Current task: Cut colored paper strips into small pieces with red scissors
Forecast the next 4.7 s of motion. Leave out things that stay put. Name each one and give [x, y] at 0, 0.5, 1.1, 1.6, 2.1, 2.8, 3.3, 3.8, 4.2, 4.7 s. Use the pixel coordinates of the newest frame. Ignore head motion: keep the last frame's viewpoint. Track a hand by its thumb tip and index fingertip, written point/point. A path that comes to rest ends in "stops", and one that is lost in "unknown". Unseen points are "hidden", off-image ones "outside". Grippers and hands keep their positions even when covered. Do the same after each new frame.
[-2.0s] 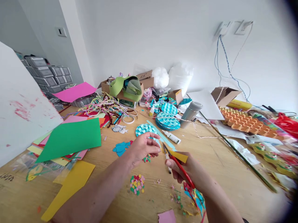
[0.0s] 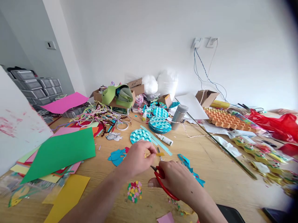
red scissors: [161, 181] [178, 160] [175, 163] [179, 155] [166, 164] stops
yellow paper strip: [156, 154] [151, 143] [156, 157] [151, 154] [149, 148] [154, 154] [154, 156] [155, 158] [155, 158] [155, 160]
left hand: [155, 154]/[157, 156] [154, 144]/[149, 144] [162, 154]/[157, 153] [158, 148]/[157, 147] [153, 140]/[152, 140] [157, 145]/[154, 146] [157, 146]/[154, 148] [159, 147]/[156, 150] stops
right hand: [149, 177]/[163, 179] [159, 153]/[162, 152] [158, 161]/[164, 160] [164, 147]/[166, 150] [150, 159]/[157, 167] [150, 157]/[159, 165] [150, 158]/[157, 166] [151, 157]/[158, 165] [150, 157]/[159, 166] [151, 160]/[159, 167]

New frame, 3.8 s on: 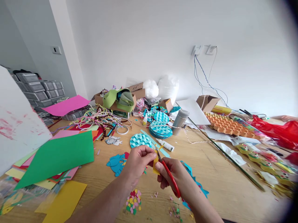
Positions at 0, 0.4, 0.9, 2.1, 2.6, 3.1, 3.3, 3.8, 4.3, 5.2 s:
yellow paper strip: [156, 165] [156, 165] [155, 167] [153, 168] [151, 168] [147, 165] [146, 165] [149, 156] [146, 154] [152, 156]
right hand: [151, 164]/[158, 173] [150, 164]/[159, 174] [151, 167]/[160, 175] [152, 169]/[161, 177] [152, 168]/[161, 177] [153, 169]/[160, 177] [152, 171]/[163, 178] [152, 171]/[163, 178] [153, 172]/[163, 179] [153, 169]/[162, 178]

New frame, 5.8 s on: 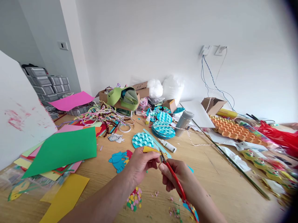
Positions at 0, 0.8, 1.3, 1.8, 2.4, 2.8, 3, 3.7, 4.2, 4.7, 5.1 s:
yellow paper strip: [151, 150] [151, 149] [152, 146] [153, 146] [154, 146] [154, 146] [154, 146] [154, 146] [155, 146] [155, 146] [158, 145]

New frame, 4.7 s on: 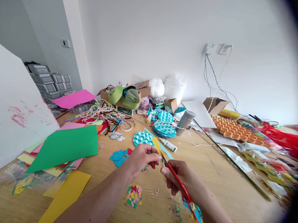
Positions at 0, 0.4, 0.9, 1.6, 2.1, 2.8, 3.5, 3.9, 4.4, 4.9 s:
yellow paper strip: [156, 145] [160, 144] [164, 146] [165, 146] [170, 149] [172, 152] [173, 164] [173, 165] [173, 166] [163, 176]

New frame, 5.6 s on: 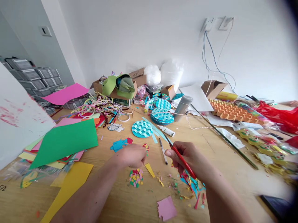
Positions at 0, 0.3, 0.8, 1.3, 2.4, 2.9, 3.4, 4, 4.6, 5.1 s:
red scissors: [179, 155] [182, 155] [185, 156] [179, 155] [181, 151] [182, 150] [177, 152] [170, 154] [169, 153] [168, 153]
yellow paper strip: [150, 170] [152, 172] [154, 165] [156, 156] [159, 148] [158, 142] [153, 134] [152, 146] stops
left hand: [140, 164]/[142, 168] [147, 171]/[154, 171] [151, 173]/[152, 174] [160, 154]/[158, 151] [165, 150]/[162, 144] [164, 143]/[159, 138] [158, 135]/[152, 131] [161, 138]/[157, 140] [159, 136]/[155, 138] [158, 137]/[155, 139]
right hand: [160, 153]/[173, 160] [163, 151]/[176, 160] [167, 152]/[178, 159] [163, 152]/[167, 150] [162, 149]/[168, 148] [163, 145]/[169, 146] unknown

